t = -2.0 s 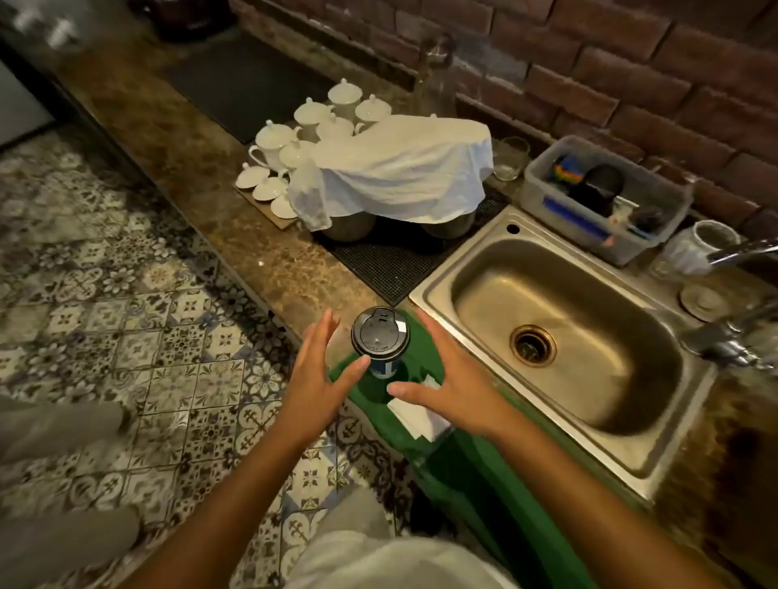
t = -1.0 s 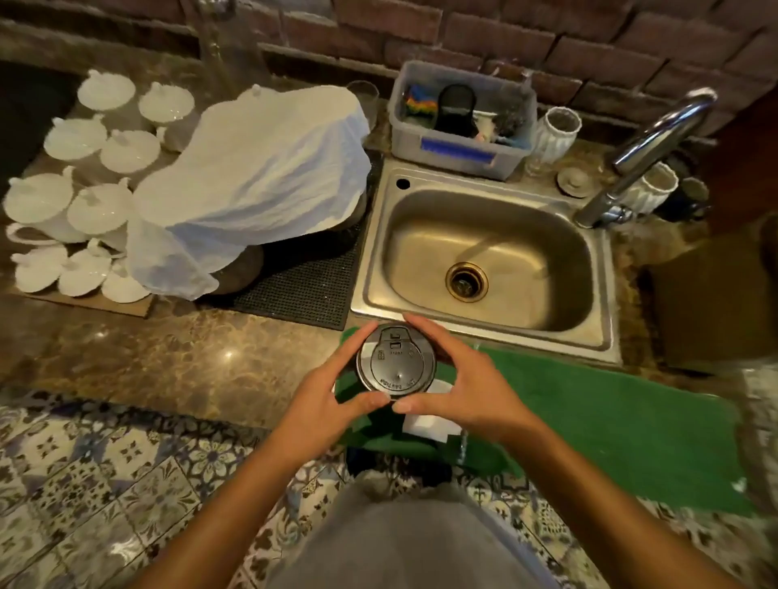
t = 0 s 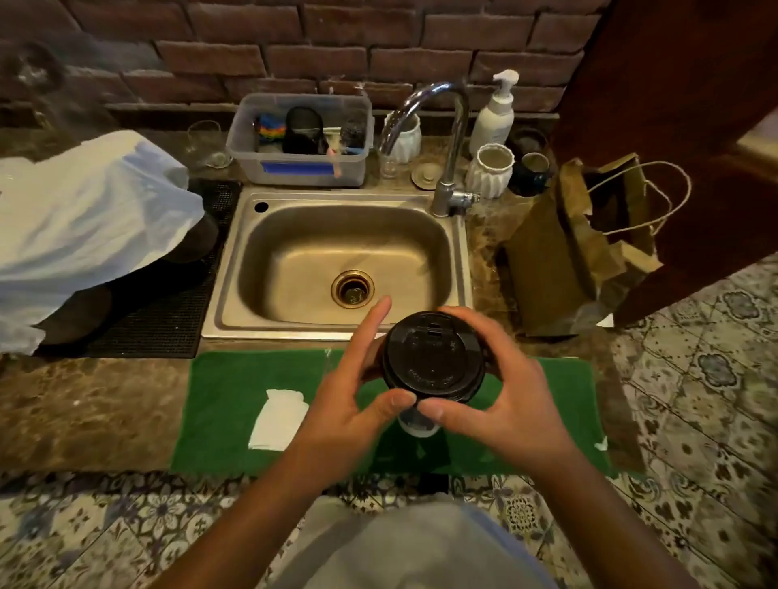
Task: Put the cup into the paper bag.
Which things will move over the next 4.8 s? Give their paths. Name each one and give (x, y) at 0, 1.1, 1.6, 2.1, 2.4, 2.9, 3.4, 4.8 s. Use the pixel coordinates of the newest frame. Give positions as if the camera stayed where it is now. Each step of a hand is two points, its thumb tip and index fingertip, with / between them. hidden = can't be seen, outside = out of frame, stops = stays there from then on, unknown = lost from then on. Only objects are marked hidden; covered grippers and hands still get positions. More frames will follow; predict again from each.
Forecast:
blue paper cup with black lid: (432, 363) (687, 378) outside outside (716, 374) (641, 420) (547, 394) (580, 390)
brown paper bag: (581, 249) (574, 243) (553, 297) (518, 412) (520, 428) (514, 420) (513, 415) (553, 408)
left hand: (421, 390)/(386, 295) (581, 226)/(564, 204) (561, 288)/(568, 265) (530, 381)/(537, 354) (501, 391)/(530, 361) (461, 370)/(476, 331) (458, 357)/(468, 318) (489, 375)/(504, 339)
right hand: (418, 411)/(437, 312) (676, 406)/(690, 329) outside outside (706, 427)/(696, 313) (635, 477)/(591, 358) (568, 418)/(513, 348) (621, 354)/(617, 291)

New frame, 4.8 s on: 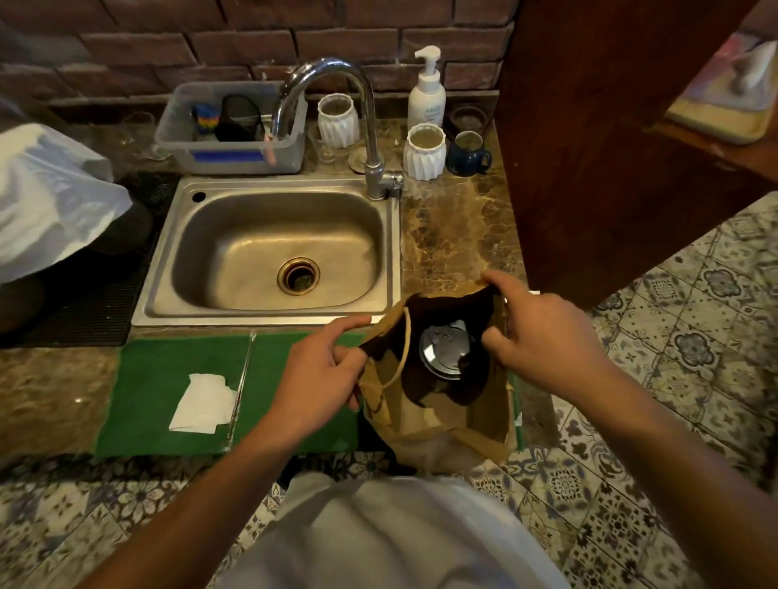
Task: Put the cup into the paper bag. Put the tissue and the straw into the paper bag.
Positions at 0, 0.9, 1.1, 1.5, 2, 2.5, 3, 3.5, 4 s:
white tissue: (202, 403) (202, 403) (202, 403) (202, 403) (202, 403) (181, 422) (150, 384) (171, 348) (412, 385)
wrapped straw: (241, 389) (241, 389) (241, 389) (241, 389) (241, 389) (240, 384) (231, 326) (268, 312) (530, 336)
left hand: (356, 350)/(373, 315) (240, 356)/(240, 324) (185, 374)/(174, 341) (180, 395)/(159, 365) (196, 403)/(188, 372) (174, 417)/(168, 398) (151, 377)/(154, 375) (147, 346)/(153, 307) (350, 357)/(352, 321)
right hand: (482, 325)/(484, 262) (294, 314)/(273, 232) (236, 338)/(204, 266) (214, 364)/(197, 304) (210, 383)/(231, 346) (231, 393)/(242, 398) (224, 341)/(219, 344) (205, 353)/(197, 330) (440, 381)/(448, 337)

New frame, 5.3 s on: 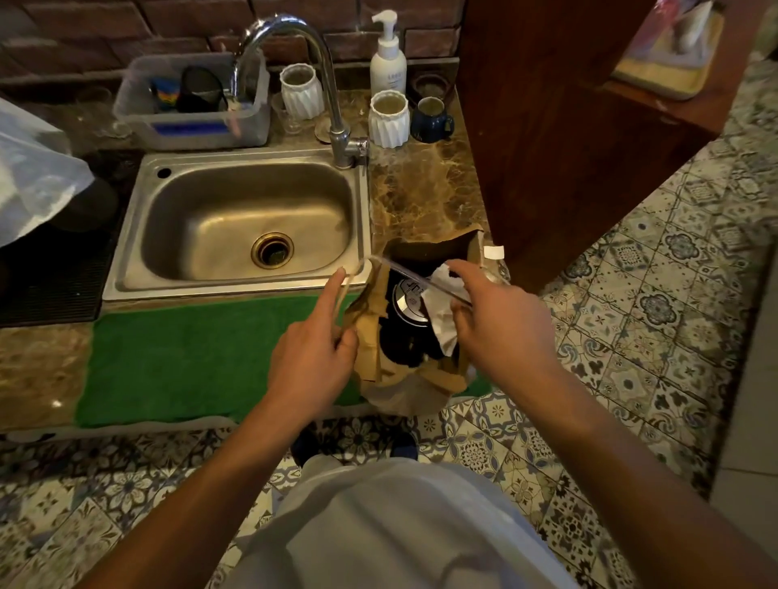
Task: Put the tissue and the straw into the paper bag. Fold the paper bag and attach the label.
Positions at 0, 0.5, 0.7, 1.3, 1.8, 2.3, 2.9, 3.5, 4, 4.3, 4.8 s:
brown paper bag: (416, 334) (401, 338) (404, 334) (413, 335) (413, 330) (415, 328) (417, 306) (382, 323) (382, 324) (384, 326) (383, 331)
white tissue: (442, 308) (411, 299) (408, 328) hidden hidden hidden hidden hidden hidden hidden hidden
wrapped straw: (423, 281) (410, 257) (405, 288) (493, 190) (418, 303) hidden hidden hidden hidden hidden hidden
left hand: (352, 328)/(341, 259) (345, 333)/(331, 261) (338, 334)/(322, 262) (360, 327)/(339, 254) (357, 326)/(337, 253) (354, 322)/(336, 260) (397, 325)/(362, 265) (322, 309)/(328, 280) (318, 293)/(332, 270) (321, 306)/(334, 273) (313, 301)/(328, 282)
right hand: (454, 298)/(452, 251) (420, 289)/(413, 237) (415, 320)/(396, 266) (456, 213)/(420, 247) (404, 289)/(407, 294) (452, 270)/(463, 292) (404, 298)/(402, 321) (427, 300)/(418, 283) (424, 296)/(416, 259) (433, 288)/(424, 278) (436, 302)/(413, 280)

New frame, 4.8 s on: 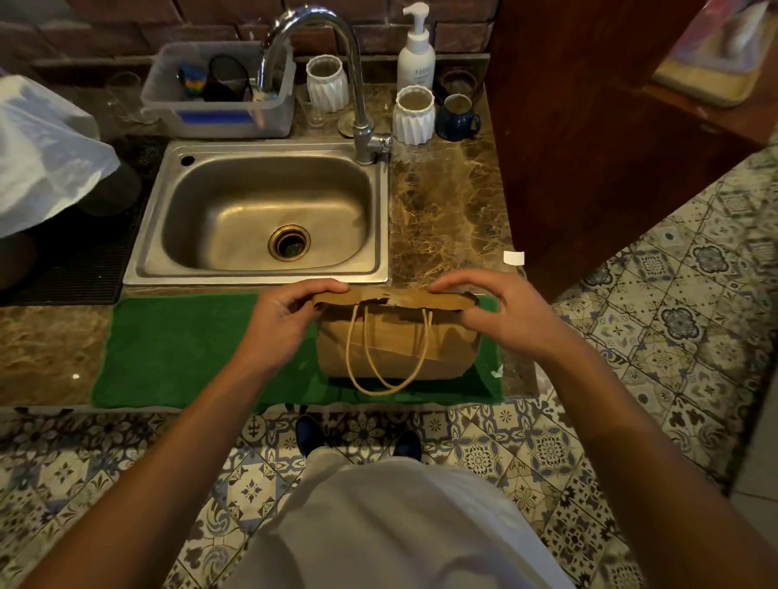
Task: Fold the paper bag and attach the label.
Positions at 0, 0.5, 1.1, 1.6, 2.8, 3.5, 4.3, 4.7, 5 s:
brown paper bag: (396, 334) (398, 346) (396, 348) (395, 343) (380, 303) (441, 271) (427, 290) stops
small white label: (513, 257) (513, 257) (513, 257) (513, 257) hidden (512, 257) (512, 256) (511, 257) (509, 202)
left hand: (328, 301)/(344, 283) (324, 317)/(343, 302) (383, 322)/(381, 291) (377, 316)/(366, 314) (360, 282)/(357, 299) (409, 267)/(414, 271) (389, 282)/(384, 294) (390, 291)/(389, 299) (393, 283)/(392, 294)
right hand: (453, 310)/(431, 286) (391, 326)/(393, 308) (396, 324)/(402, 310) (413, 323)/(419, 306) (421, 252)/(424, 245) (517, 244)/(524, 248) (521, 255)/(523, 262) (519, 252)/(520, 259) (516, 201)/(515, 208)

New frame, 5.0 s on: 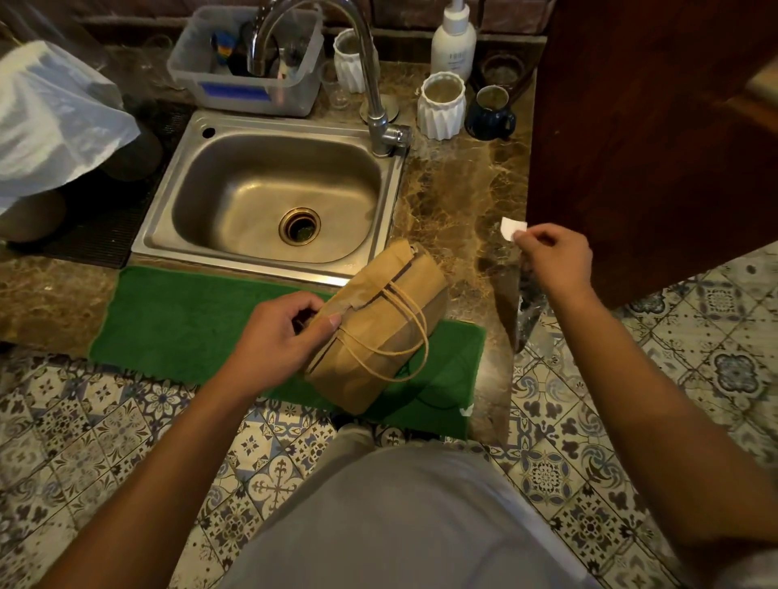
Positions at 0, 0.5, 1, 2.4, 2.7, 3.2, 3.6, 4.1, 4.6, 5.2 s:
brown paper bag: (379, 325) (376, 314) (375, 314) (359, 288) (367, 287) (362, 289) (363, 292) (361, 290) (361, 295) (362, 304)
small white label: (513, 228) (370, 310) (368, 316) (376, 303) (381, 310) (372, 312) (373, 315) (377, 311) (378, 317) (373, 334)
left hand: (338, 314)/(336, 326) (355, 333)/(358, 337) (356, 336)/(360, 338) (366, 297)/(368, 334) (370, 297)/(372, 339) (369, 296)/(370, 335) (370, 305)/(373, 335) (370, 300)/(372, 338) (368, 305)/(368, 347) (373, 317)/(371, 354)
right hand: (518, 231)/(517, 238) (371, 316)/(381, 323) (360, 316)/(382, 332) (368, 348)/(374, 321) (376, 345)/(373, 332) (358, 362)/(380, 309) (336, 347)/(385, 295) (340, 365)/(382, 310) (348, 388)/(378, 332) (346, 380)/(382, 321)

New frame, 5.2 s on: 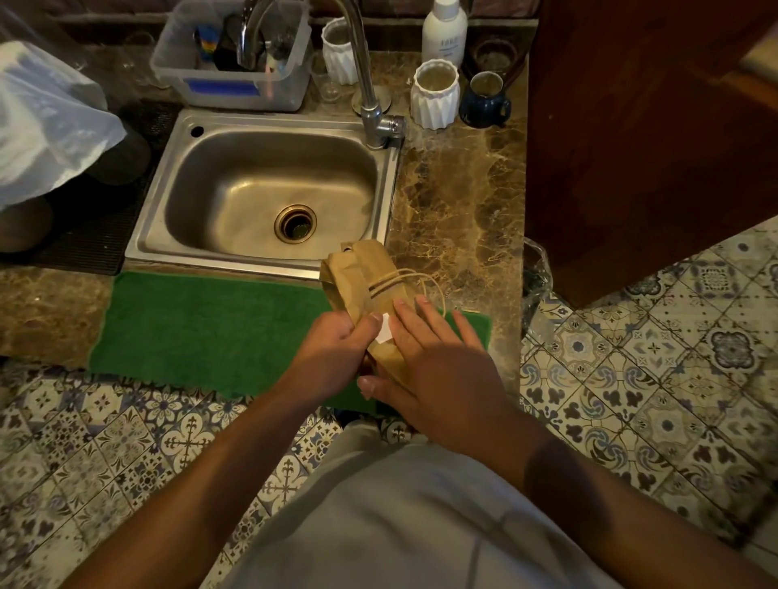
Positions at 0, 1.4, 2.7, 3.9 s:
brown paper bag: (371, 299) (356, 349) (361, 334) (303, 432)
small white label: (384, 328) (349, 325) (354, 313) (330, 424)
left hand: (382, 311)/(382, 349) (343, 329)/(330, 328) (281, 325)/(290, 328) (307, 391)/(312, 385)
right hand: (360, 376)/(390, 315) (343, 340)/(347, 288) (405, 290)/(404, 281) (331, 411)/(372, 392)

